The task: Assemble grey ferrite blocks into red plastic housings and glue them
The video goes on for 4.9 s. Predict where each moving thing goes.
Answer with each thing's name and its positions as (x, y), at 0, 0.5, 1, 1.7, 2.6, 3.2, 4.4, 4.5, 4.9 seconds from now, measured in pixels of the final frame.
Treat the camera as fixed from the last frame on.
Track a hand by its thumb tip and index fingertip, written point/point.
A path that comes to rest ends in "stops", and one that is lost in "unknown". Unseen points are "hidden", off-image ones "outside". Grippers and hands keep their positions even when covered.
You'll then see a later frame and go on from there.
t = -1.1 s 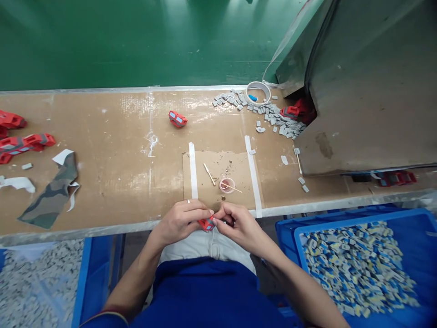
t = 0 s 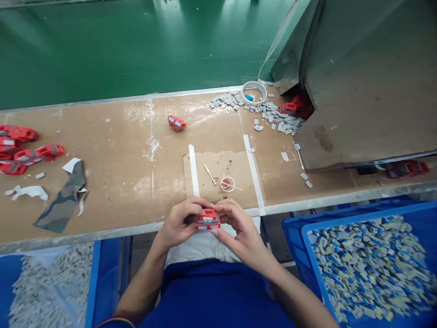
red plastic housing: (208, 220) (210, 211) (208, 212) (209, 210) (205, 209) (205, 216) hidden hidden (388, 172)
red plastic housing: (177, 123) (177, 123) (177, 123) (177, 123) (177, 123) (177, 123) (177, 123) (177, 123) (173, 133)
left hand: (206, 223)/(206, 218) (204, 218)/(206, 216) (203, 218)/(201, 222) (204, 216)/(202, 220) (208, 219)/(210, 202) (210, 223)/(216, 209) (195, 198)/(200, 193) (184, 167)/(188, 161) (179, 134)/(181, 132)
right hand: (213, 229)/(211, 211) (212, 217)/(206, 202) (208, 217)/(202, 208) (207, 217)/(204, 206) (213, 216)/(206, 210) (214, 218)/(211, 221) unknown

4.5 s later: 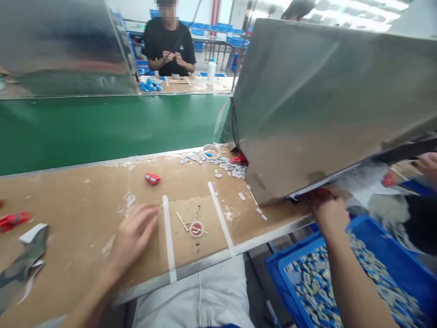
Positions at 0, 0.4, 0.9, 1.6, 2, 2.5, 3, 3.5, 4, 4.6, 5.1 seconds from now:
red plastic housing: (152, 179) (150, 188) (155, 237) (154, 255) (157, 250) (167, 255) (176, 256) (177, 255) (174, 254) (169, 255) (168, 258)
thin wooden glue stick: (201, 231) (201, 231) (198, 233) (202, 229) (202, 229) (204, 230) (188, 246) (183, 249) (201, 230) stops
left hand: (157, 219)/(162, 212) (155, 189)/(157, 186) (149, 234)/(156, 226) (156, 262)/(160, 228) (166, 257)/(163, 232) (171, 254)/(171, 249) (179, 255)/(180, 250) (179, 256)/(181, 250) (178, 256)/(178, 250) (174, 255)/(175, 251) (170, 261)/(173, 248)

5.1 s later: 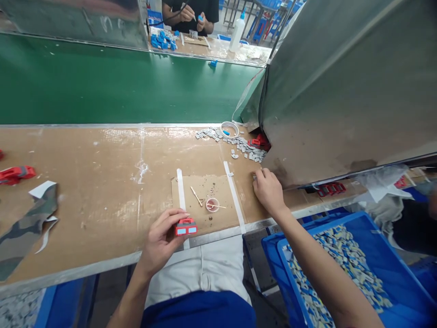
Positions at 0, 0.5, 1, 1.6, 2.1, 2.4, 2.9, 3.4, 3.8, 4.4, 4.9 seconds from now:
red plastic housing: (185, 227) (184, 223) (185, 229) (187, 236) (189, 246) (191, 247) (192, 244) (194, 245) (194, 250) (197, 235) (194, 236)
grey ferrite block: hidden hidden (245, 197) (242, 208) (195, 244) (194, 244) (197, 238) (199, 239) hidden hidden hidden
left hand: (187, 229)/(189, 218) (185, 227)/(187, 211) (186, 233)/(190, 215) (188, 240)/(194, 221) (193, 250)/(196, 235) (193, 248)/(197, 234) (195, 243)/(198, 234) (196, 247)/(204, 238) (193, 246)/(204, 244) (191, 241)/(194, 238) (189, 241)/(188, 244)
right hand: (258, 180)/(254, 176) (249, 191)/(244, 188) (244, 195)/(245, 193) (243, 205)/(244, 211) (202, 240)/(204, 248) (197, 237)/(199, 244) (201, 241)/(199, 250) (200, 242)/(202, 249) (199, 247)/(203, 252) (196, 241)/(192, 227) (193, 241)/(190, 229)

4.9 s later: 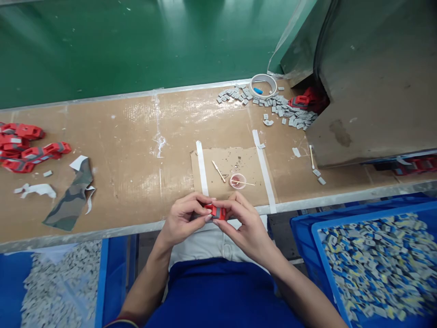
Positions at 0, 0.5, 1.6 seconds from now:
left hand: (211, 216)/(210, 220) (213, 218)/(213, 220) (211, 219)/(219, 207)
right hand: (215, 217)/(211, 205) (217, 220)/(215, 208) (222, 215)/(221, 224)

